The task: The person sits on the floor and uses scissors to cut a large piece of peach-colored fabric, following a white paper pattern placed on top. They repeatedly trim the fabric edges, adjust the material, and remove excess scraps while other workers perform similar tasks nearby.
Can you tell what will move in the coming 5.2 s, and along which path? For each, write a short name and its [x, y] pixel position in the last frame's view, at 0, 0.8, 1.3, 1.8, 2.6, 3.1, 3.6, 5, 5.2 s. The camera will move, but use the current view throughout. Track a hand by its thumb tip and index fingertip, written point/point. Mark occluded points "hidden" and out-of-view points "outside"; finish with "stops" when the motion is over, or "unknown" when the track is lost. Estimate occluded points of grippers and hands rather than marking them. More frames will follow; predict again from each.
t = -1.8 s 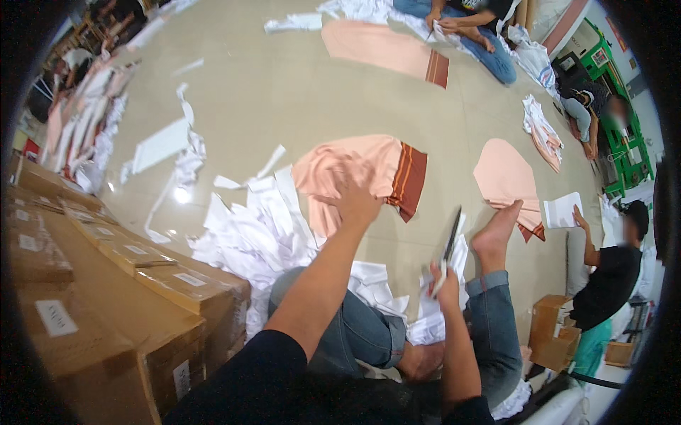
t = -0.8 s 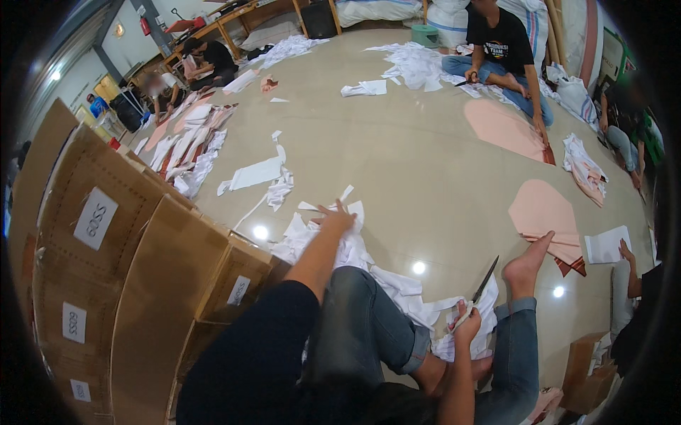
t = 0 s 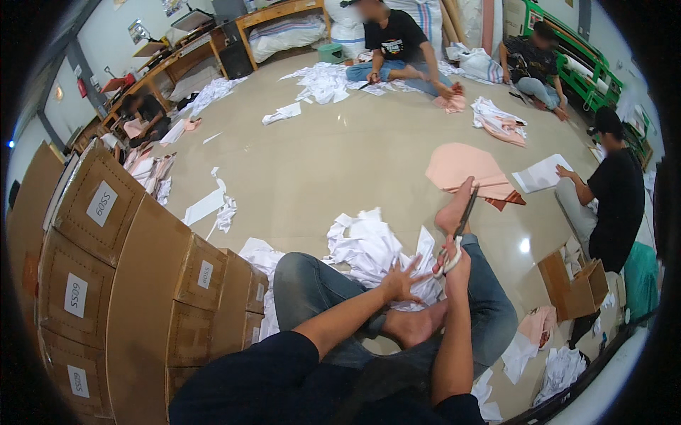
large scissors with white handles: [459, 236] [457, 262] [427, 257] [445, 261] [418, 179] [324, 166] [369, 196] [362, 193] [362, 193]
trimmed peach sleeve piece with brown cuff: [470, 173] [470, 173] [470, 173] [470, 173] [424, 156] [250, 143] [250, 143] [250, 147] [265, 160]
pile of white fabric scraps: [372, 248] [259, 236] [281, 241] stops
left hand: [417, 299]/[424, 269] [328, 249]/[321, 241] [332, 224]/[326, 217] [391, 255]/[380, 231] [403, 251]/[387, 234] [395, 252]/[384, 237] [286, 170]/[277, 164] [253, 173]/[249, 172] [281, 172]/[279, 172]
right hand: [449, 235]/[443, 248] [447, 252]/[439, 262] [409, 259]/[405, 271] [439, 256]/[436, 264] [412, 190]/[417, 186] [320, 169]/[320, 171] [371, 208]/[371, 194] [360, 213]/[365, 195] [359, 212]/[365, 194]

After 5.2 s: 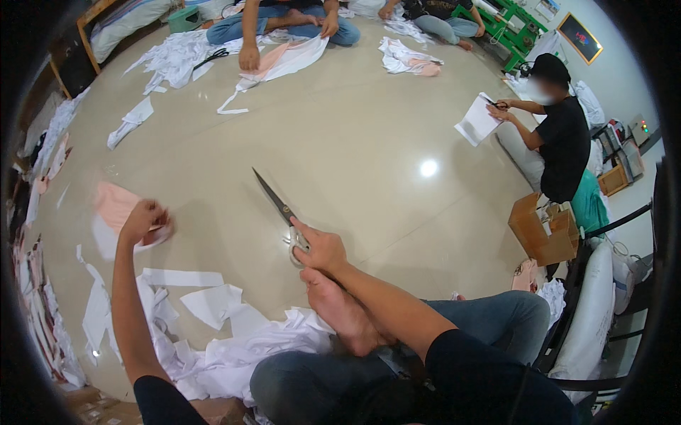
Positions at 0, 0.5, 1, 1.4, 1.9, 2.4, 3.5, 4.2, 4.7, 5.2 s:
large scissors with white handles: [288, 217] [287, 216] [291, 211] [290, 214] [300, 219] [428, 246] [408, 80] [446, 129] [421, 91] [472, 181]
trimmed peach sleeve piece with brown cuff: [126, 217] [214, 237] [257, 243] [54, 165] hidden hidden hidden hidden hidden hidden
pile of white fabric scraps: [218, 351] [218, 351] [218, 351] [218, 351] [194, 344] [201, 348] stops
peach sleeve panel with white border: [409, 57] [409, 57] [409, 57] [409, 57] [409, 57] [409, 57] [409, 57] [409, 57] [409, 57] [430, 119]
left hand: [154, 216]/[151, 216] [193, 222]/[195, 209] [251, 259]/[255, 241] [156, 243]/[138, 241] [211, 279]/[178, 269] [354, 278]/[334, 257] [390, 311]/[371, 306] [387, 301]/[369, 297] [386, 305]/[372, 301] [384, 294]/[370, 295]
right hand: [296, 249]/[293, 217] [293, 248]/[291, 217] [302, 245]/[299, 214] [300, 244]/[298, 215] [304, 242]/[306, 220] [435, 259]/[427, 247] [405, 84]/[413, 84] [447, 134]/[448, 137] [421, 97]/[427, 96] [476, 190]/[483, 189]

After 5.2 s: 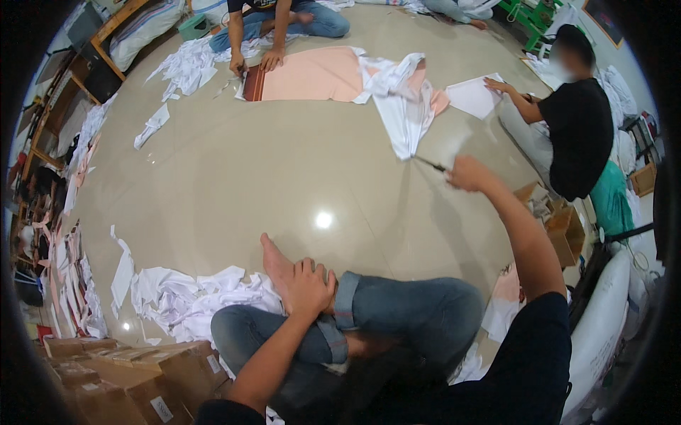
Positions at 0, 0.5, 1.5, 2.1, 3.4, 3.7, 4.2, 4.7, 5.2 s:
large scissors with white handles: [441, 168] [525, 313] [307, 391] hidden [298, 408] [298, 408] [298, 408] [301, 402] [315, 349]
peach sleeve panel with white border: [402, 104] [422, 237] [411, 230] [380, 406] [262, 201] [234, 214] [227, 209] [229, 219] [234, 215]
peach sleeve panel with white border: [434, 103] [460, 255] stops
left hand: [332, 274]/[321, 272] [328, 274]/[318, 267] [304, 393]/[299, 384] [348, 381]/[330, 339] [171, 313]/[173, 292] [227, 289]/[231, 273] [268, 252]/[262, 236] [271, 269]/[262, 260] [335, 350]/[334, 341]
right hand: [448, 177]/[460, 177] [522, 316]/[523, 308] [423, 215]/[426, 213] [388, 365]/[377, 343] [403, 198]/[403, 192] [384, 222]/[385, 216] [328, 383]/[323, 372] [342, 376]/[337, 368] [333, 303]/[330, 304]

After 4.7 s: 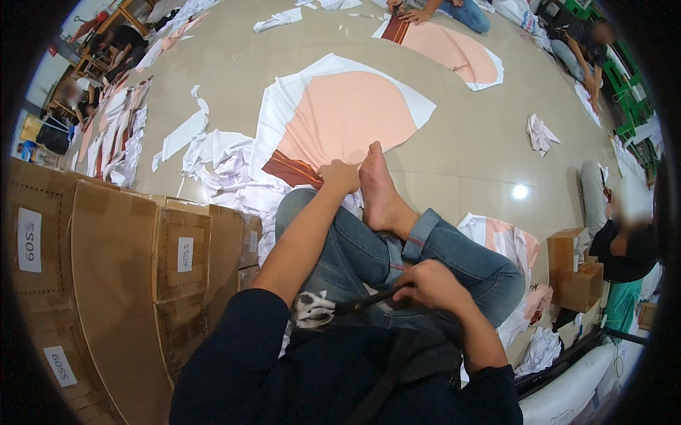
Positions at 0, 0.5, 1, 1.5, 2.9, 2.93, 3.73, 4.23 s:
large scissors with white handles: [346, 307] [397, 252] [391, 194] [427, 196] [433, 185] [433, 183] [424, 154] [428, 136]
peach sleeve panel with white border: [340, 119] [348, 118] [348, 118] [348, 118] [348, 136] [348, 137] [344, 135] [338, 136]
left hand: [359, 178]/[351, 168] [409, 263]/[407, 256] [400, 169]/[416, 171] [413, 160]/[409, 145] [416, 185]/[412, 175] [416, 185]/[412, 175] [415, 176]/[413, 174] [417, 177]/[414, 173]
right hand: [395, 296]/[393, 287] [430, 217]/[426, 218] [395, 231]/[384, 212] [412, 214]/[408, 205] [429, 201]/[437, 209] [429, 199]/[436, 209] [422, 164]/[429, 177] [432, 150]/[440, 159]

